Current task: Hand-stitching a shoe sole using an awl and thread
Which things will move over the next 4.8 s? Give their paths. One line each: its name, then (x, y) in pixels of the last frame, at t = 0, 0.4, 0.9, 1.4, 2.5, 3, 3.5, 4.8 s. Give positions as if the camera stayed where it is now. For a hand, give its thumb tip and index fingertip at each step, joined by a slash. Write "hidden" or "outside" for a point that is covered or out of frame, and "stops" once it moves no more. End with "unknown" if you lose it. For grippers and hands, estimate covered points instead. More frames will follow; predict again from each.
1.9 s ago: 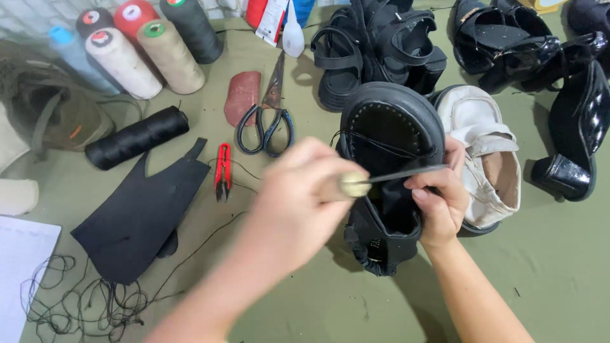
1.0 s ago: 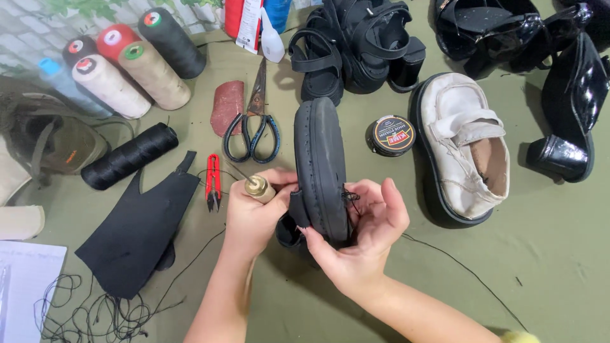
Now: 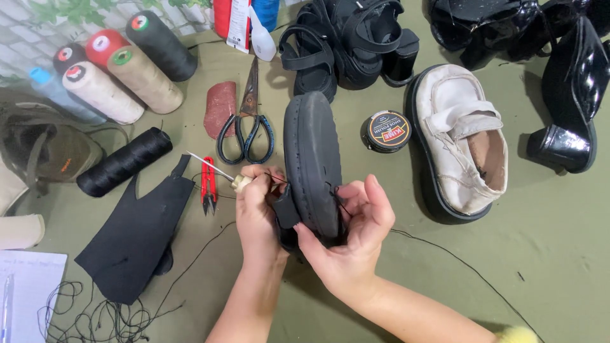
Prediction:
black platform sandal: (313, 175) (304, 182) (301, 186) (296, 190) (286, 201) (288, 208) (333, 210) (344, 228)
wooden-handled stitching awl: (239, 183) (235, 179) (235, 175) (232, 184) (207, 190) (211, 160) (222, 243) (273, 240)
black stitching thread: (337, 194) (319, 195) (324, 202) (330, 197) (321, 211) (307, 216) (293, 221) (293, 221)
left hand: (267, 178)/(263, 183) (260, 172)/(256, 179) (260, 169)/(261, 178) (259, 169)/(261, 175) (245, 171)/(242, 177) (236, 159)/(252, 165) (244, 259)/(215, 236) (269, 249)/(264, 226)
right hand: (304, 227)/(369, 181) (327, 210)/(326, 197) (336, 202)/(330, 205) (327, 200)/(323, 200) (329, 212)/(326, 210) (299, 194)/(300, 117) (325, 165)/(324, 154) (333, 176)/(324, 158)

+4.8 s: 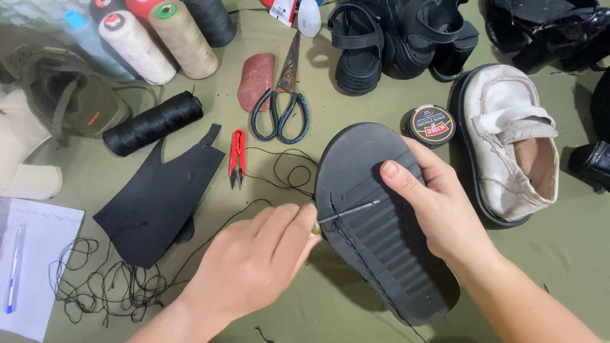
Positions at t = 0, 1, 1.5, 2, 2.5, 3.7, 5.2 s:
black platform sandal: (383, 221) (378, 222) (356, 195) (356, 195) (362, 228) (386, 224) (381, 224)
wooden-handled stitching awl: (317, 224) (315, 199) (286, 201) (311, 207) (326, 199) (321, 194) (321, 204)
black stitching thread: (338, 224) (328, 203) (330, 215) (337, 210) (339, 216) (359, 200) (358, 202)
left hand: (312, 233)/(310, 208) (318, 215)/(322, 204) (275, 212)/(294, 170) (318, 218)/(324, 194) (323, 205)/(314, 209) (336, 209)/(336, 207) (339, 218)/(330, 218)
right hand: (385, 166)/(370, 146) (354, 167)/(357, 143) (336, 216)/(338, 214) (344, 208)/(350, 207) (349, 223)/(358, 218) (381, 194)/(383, 202) (391, 189)/(393, 192)

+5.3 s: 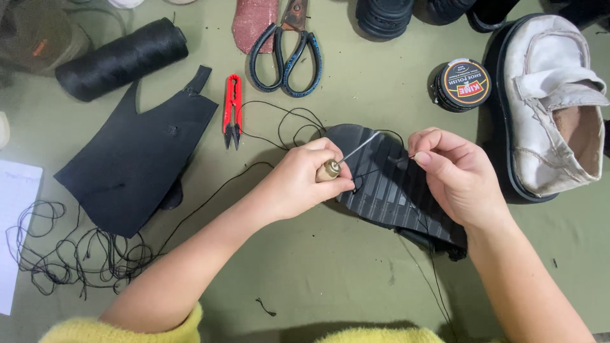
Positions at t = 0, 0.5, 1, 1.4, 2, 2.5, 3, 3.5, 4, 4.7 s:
black platform sandal: (402, 195) (399, 201) (395, 201) (413, 173) (418, 194) (387, 186) (371, 205) (326, 135) (308, 130) (310, 130)
wooden-handled stitching awl: (331, 169) (328, 164) (335, 162) (342, 106) (338, 176) (303, 167) (310, 166) (260, 125) (237, 115) (242, 116)
black stitching thread: (378, 170) (362, 179) (360, 177) (281, 128) (281, 128) (281, 128) (367, 190) (350, 166) (341, 156) (366, 163)
left hand: (352, 185)/(344, 185) (349, 181)/(344, 183) (344, 176)/(345, 171) (361, 110)/(359, 105) (367, 181)/(372, 158) (335, 166)/(341, 140) (347, 198)/(324, 122) (325, 198)/(273, 45) (296, 184)/(253, 35) (302, 183)/(256, 36)
right hand: (418, 156)/(420, 158) (385, 174)/(379, 162) (367, 172)/(371, 178) (398, 169)/(426, 92) (464, 236)/(434, 165) (377, 246)/(411, 164) (391, 209)/(384, 197) (373, 181)/(371, 187) (353, 174)/(349, 159) (369, 149)/(354, 140)

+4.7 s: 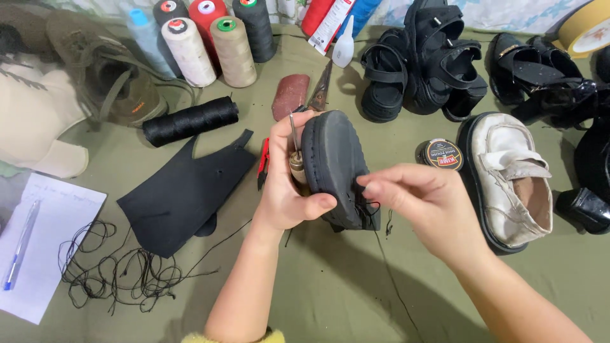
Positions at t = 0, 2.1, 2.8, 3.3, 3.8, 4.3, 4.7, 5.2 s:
black platform sandal: (336, 171) (358, 157) (393, 171) (429, 163) (408, 174) (398, 173) (390, 182) (413, 170)
wooden-handled stitching awl: (296, 160) (325, 132) (345, 157) (404, 202) (497, 302) (423, 214) (399, 200) (317, 184)
black stitching thread: (370, 202) hidden hidden (366, 201) (366, 201) (366, 201) (442, 220) (360, 194)
left hand: (332, 201)/(308, 117) (371, 161)/(334, 89) (383, 159)/(375, 111) (429, 216)/(413, 206) (476, 275)/(501, 243) (461, 223)/(443, 212) (439, 227)/(431, 232) (356, 214)/(347, 218)

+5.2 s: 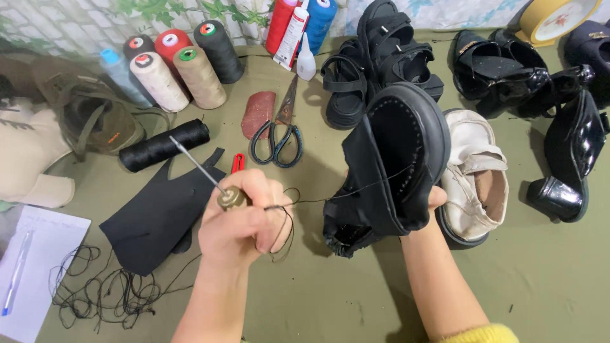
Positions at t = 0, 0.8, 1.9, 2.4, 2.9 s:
black platform sandal: (389, 171) (408, 170) (333, 169) (347, 185) (308, 219)
wooden-handled stitching awl: (230, 197) (136, 263) (268, 212) (294, 243) (281, 278)
black stitching thread: (295, 202) (279, 220) stops
left hand: (267, 222)/(264, 225) (166, 260)/(165, 220) (295, 211)/(288, 169) (319, 235)/(308, 200) (310, 282)/(302, 248)
right hand: (373, 195)/(372, 171) (380, 199)/(375, 166) (362, 169)/(365, 140) (402, 154)/(381, 135) (359, 195)/(343, 172)

